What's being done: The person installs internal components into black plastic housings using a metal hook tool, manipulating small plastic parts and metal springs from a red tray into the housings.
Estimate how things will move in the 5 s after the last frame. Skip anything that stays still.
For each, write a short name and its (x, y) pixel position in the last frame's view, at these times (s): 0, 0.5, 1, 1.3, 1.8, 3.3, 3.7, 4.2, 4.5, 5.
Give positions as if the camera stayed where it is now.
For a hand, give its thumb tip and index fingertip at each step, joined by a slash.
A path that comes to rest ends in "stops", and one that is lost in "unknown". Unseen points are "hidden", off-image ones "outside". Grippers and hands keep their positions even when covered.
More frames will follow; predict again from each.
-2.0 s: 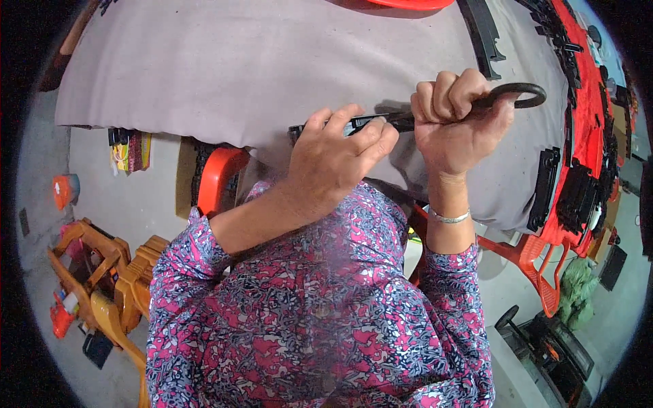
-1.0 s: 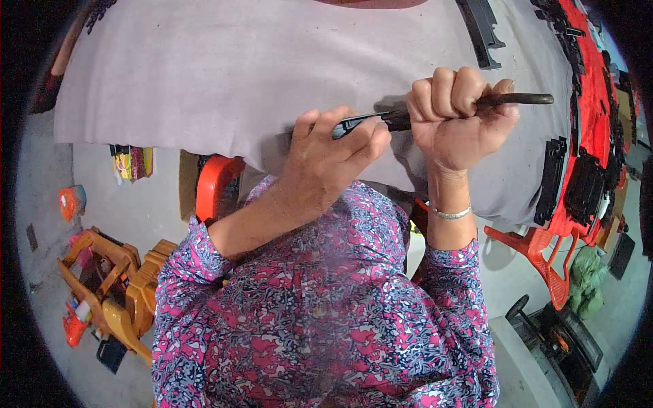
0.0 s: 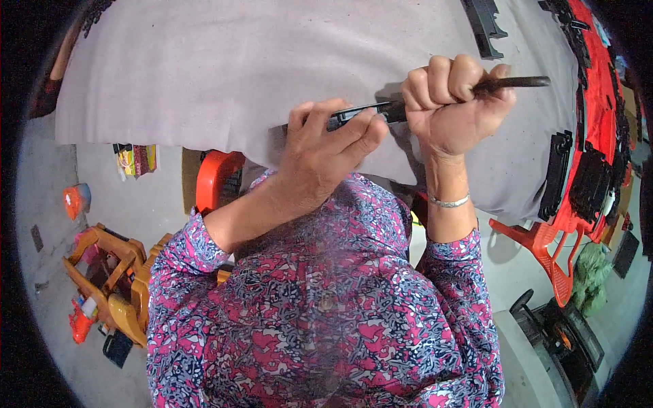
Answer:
metal hook tool with loop handle: (471, 90) (481, 64) (416, 144) (441, 139) (466, 41) (420, 32) (424, 31) (418, 32) (425, 29) (439, 69)
long black plastic housing: (357, 117) (359, 110) (362, 98) (367, 104) (368, 104) (369, 112) (367, 109) (366, 112) (366, 107) (364, 105)
left hand: (358, 150)/(380, 126) (354, 130)/(374, 114) (352, 113)/(366, 106) (338, 121)/(353, 117) (349, 144)/(384, 118) (347, 151)/(386, 118) (347, 147)/(385, 116) (352, 144)/(389, 113) (354, 140)/(387, 112) (329, 115)/(339, 74)
right hand: (512, 75)/(464, 96) (496, 24)/(485, 70) (394, 138)/(394, 149) (442, 114)/(415, 148) (511, 16)/(475, 49) outside/(432, 31) outside/(436, 30) outside/(442, 26) outside/(450, 16) (442, 27)/(438, 46)

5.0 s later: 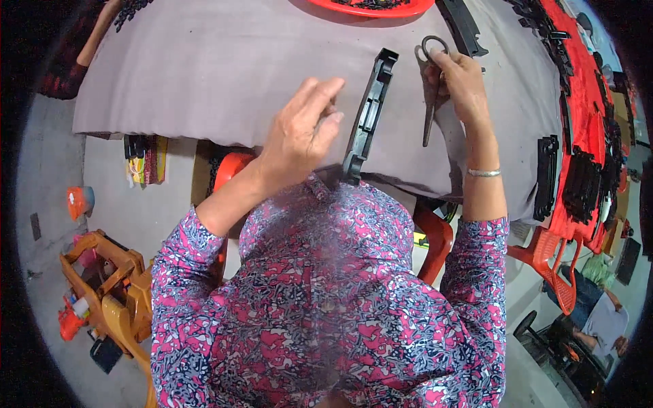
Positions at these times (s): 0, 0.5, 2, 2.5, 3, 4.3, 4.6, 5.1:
long black plastic housing: (368, 114) (368, 111) (156, 54) (153, 62) stops
long black plastic housing: (461, 22) (461, 22) (461, 25) (485, 50) (378, 91) (353, 107) stops
left hand: (339, 122)/(348, 88) (378, 171)/(356, 82) (164, 79)/(145, 60) (181, 70)/(153, 50) (324, 91)/(351, 48) (336, 126)/(340, 101) (335, 129)/(341, 102) (338, 131)/(343, 105)
right hand: (433, 50)/(431, 68) (383, 113)/(391, 88) (458, 62)/(470, 61) (525, 103)/(514, 104) (450, 95)/(439, 112) (407, 2)/(409, 3) outside outside

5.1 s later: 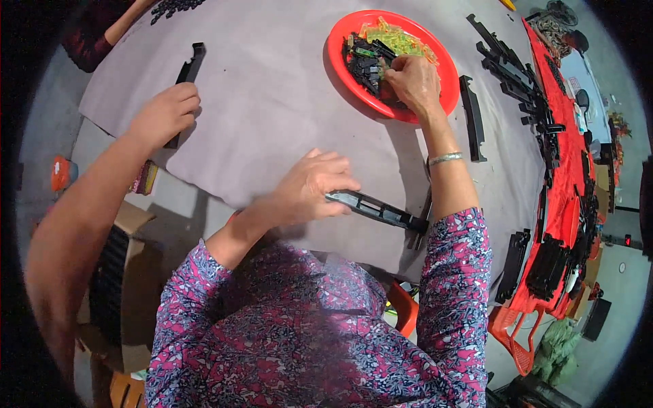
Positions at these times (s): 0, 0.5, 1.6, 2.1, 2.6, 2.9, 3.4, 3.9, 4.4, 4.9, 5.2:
long black plastic housing: (364, 206) (362, 202) (360, 224) (364, 225) (364, 224) (363, 227) (364, 227) (365, 227) (364, 225) (360, 224) (356, 223)
small yellow-green plastic part: (386, 69) (417, 140) (371, 221) (374, 221) (368, 219) (366, 219) (366, 219) (367, 220) (369, 217) (360, 218) (356, 216)
left hand: (342, 212)/(353, 191) (343, 208)/(352, 188) (346, 234)/(359, 213) (365, 226)/(366, 212) (359, 223)/(364, 210) (350, 221)/(364, 208) (345, 219)/(362, 207) (353, 219)/(364, 209) (354, 217)/(360, 207) (349, 215)/(359, 205) (340, 231)/(362, 206)
right hand: (385, 68)/(394, 70) (427, 143)/(428, 140) (388, 226)/(389, 221) (384, 226)/(387, 222) (379, 222)/(386, 220) (384, 222)/(391, 220) (381, 224)/(386, 227) (380, 227)/(384, 227) (374, 234)/(386, 222) (362, 237)/(363, 223) (358, 237)/(358, 222)

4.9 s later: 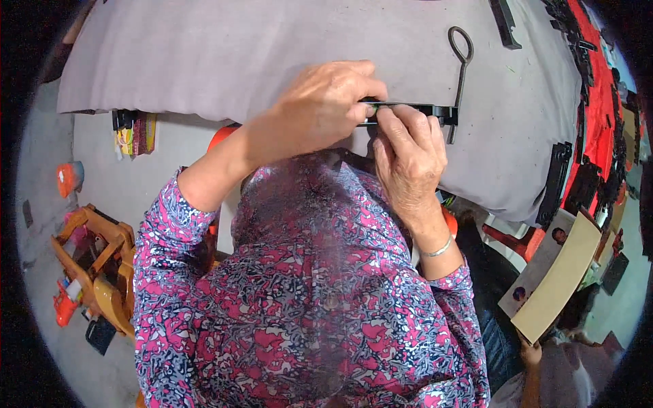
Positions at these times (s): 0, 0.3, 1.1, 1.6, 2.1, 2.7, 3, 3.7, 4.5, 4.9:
small yellow-green plastic part: (375, 109) (369, 106) (374, 102) (387, 104) (388, 109) hidden hidden hidden hidden hidden
small black plastic insert: hidden hidden hidden hidden outside (400, 73) (405, 81) (388, 111) (392, 117) (392, 116)
left hand: (360, 106)/(371, 93) (350, 126)/(375, 92) (345, 116)/(364, 89) (353, 116)/(372, 89) (351, 121)/(370, 97) (377, 75)/(386, 52) (390, 87)/(394, 76) (355, 121)/(368, 94) (353, 120)/(375, 79) (353, 123)/(373, 83)
right hand: (381, 134)/(380, 114) (376, 133)/(372, 113) (452, 101)/(453, 93) outside outside (408, 75)/(403, 77) (413, 86)/(414, 79) (408, 116)/(411, 114) (413, 116)/(423, 118) (415, 116)/(422, 116)

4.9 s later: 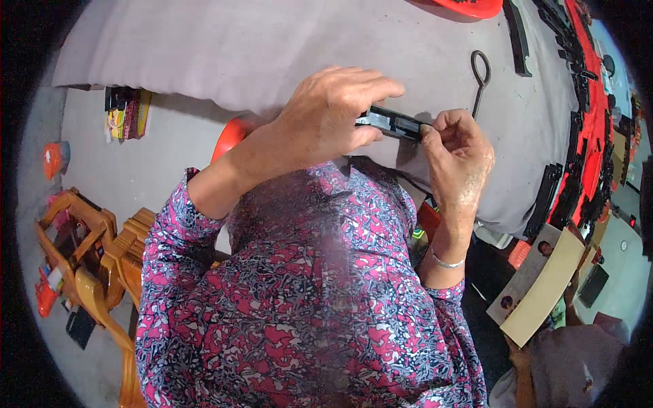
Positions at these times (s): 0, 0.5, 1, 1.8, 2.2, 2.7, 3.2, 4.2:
metal hook tool with loop handle: (477, 99) (477, 99) (477, 99) (477, 99) (477, 99) (482, 104) (533, 117) (516, 150)
long black plastic housing: (386, 121) (393, 126) (394, 125) (401, 127) (404, 128) (405, 127) (398, 127) (397, 126)
small black plastic insert: (407, 126) (409, 126) (409, 127) (419, 131) (426, 134) (430, 133) hidden hidden
left hand: (370, 129)/(398, 93) (378, 138)/(409, 104) (378, 149)/(407, 138) (383, 150)/(409, 140) (392, 151)/(418, 141) (390, 145)/(419, 140) (374, 145)/(415, 142) (398, 161)/(424, 152)
right hand: (429, 130)/(435, 131) (431, 131)/(437, 130) (427, 132)/(432, 131) (427, 159)/(442, 133) (475, 123)/(479, 121) (477, 106)/(477, 114) (530, 115)/(511, 89) (539, 157)/(486, 156)

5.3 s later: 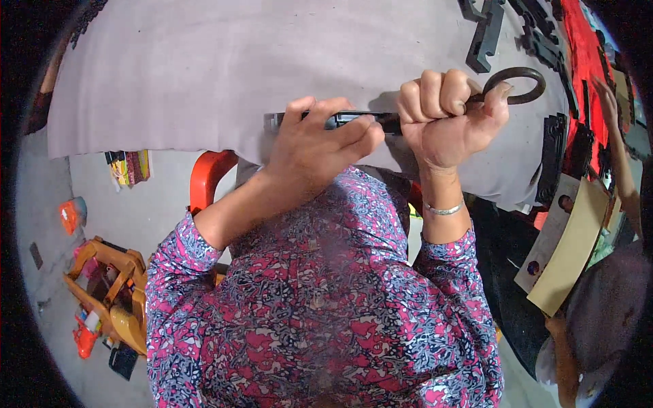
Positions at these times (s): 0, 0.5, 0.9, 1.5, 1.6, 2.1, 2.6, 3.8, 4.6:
metal hook tool with loop handle: (464, 100) (462, 96) (467, 107) (455, 96) (451, 96) (466, 64) (428, 98) (419, 38) (407, 46)
long black plastic housing: (345, 120) (342, 120) (343, 119) (341, 115) (345, 114) (356, 111) (345, 108) (356, 113) (355, 119)
small black plastic insert: hidden hidden hidden hidden hidden (385, 110) (354, 108) hidden hidden
left hand: (352, 150)/(372, 137) (348, 152)/(370, 135) (351, 149)/(371, 133) (350, 143)/(374, 129) (350, 138)/(375, 125) (348, 130)/(369, 118) (298, 113)/(315, 82) (357, 181)/(377, 133) (357, 186)/(373, 137)
right hand: (513, 87)/(454, 113) (500, 75)/(453, 107) (509, 89)/(452, 117) (489, 74)/(441, 104) (484, 71)/(435, 103) (471, 30)/(454, 70) (394, 92)/(411, 105) outside/(433, 45) outside/(421, 43)

